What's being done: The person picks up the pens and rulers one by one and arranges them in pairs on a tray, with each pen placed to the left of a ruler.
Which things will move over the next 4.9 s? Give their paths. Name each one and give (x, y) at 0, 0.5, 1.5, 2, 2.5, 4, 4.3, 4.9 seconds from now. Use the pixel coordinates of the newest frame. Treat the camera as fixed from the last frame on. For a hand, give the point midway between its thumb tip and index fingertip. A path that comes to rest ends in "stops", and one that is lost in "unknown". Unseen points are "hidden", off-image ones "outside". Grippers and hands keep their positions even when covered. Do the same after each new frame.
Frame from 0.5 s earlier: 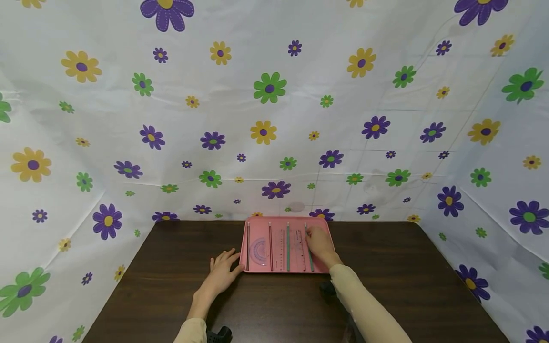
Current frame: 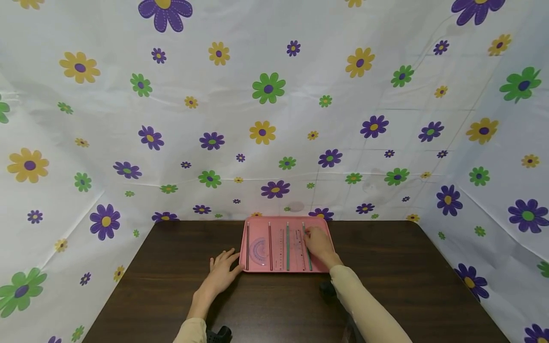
right hand: (309, 234) (311, 237) (319, 265) (327, 281) (335, 301) (342, 321) (345, 316) (347, 309)

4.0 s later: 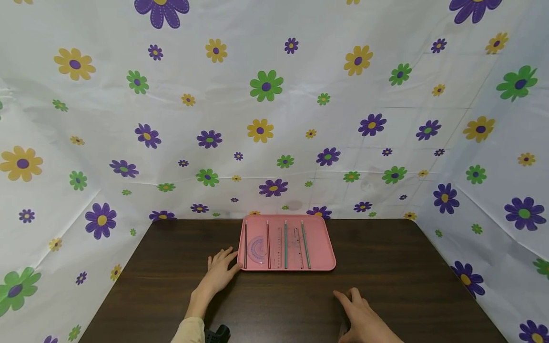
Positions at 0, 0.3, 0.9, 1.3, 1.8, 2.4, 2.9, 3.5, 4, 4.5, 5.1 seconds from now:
clear triangular ruler: (346, 327) (346, 325) (345, 326) (353, 327) (351, 319) (346, 294) (335, 264) (325, 250) (320, 249) stops
right hand: (340, 318) (343, 314) (345, 307) (348, 305) (349, 307) (344, 276) (337, 247) (327, 234) (323, 235) (320, 238) (320, 240)

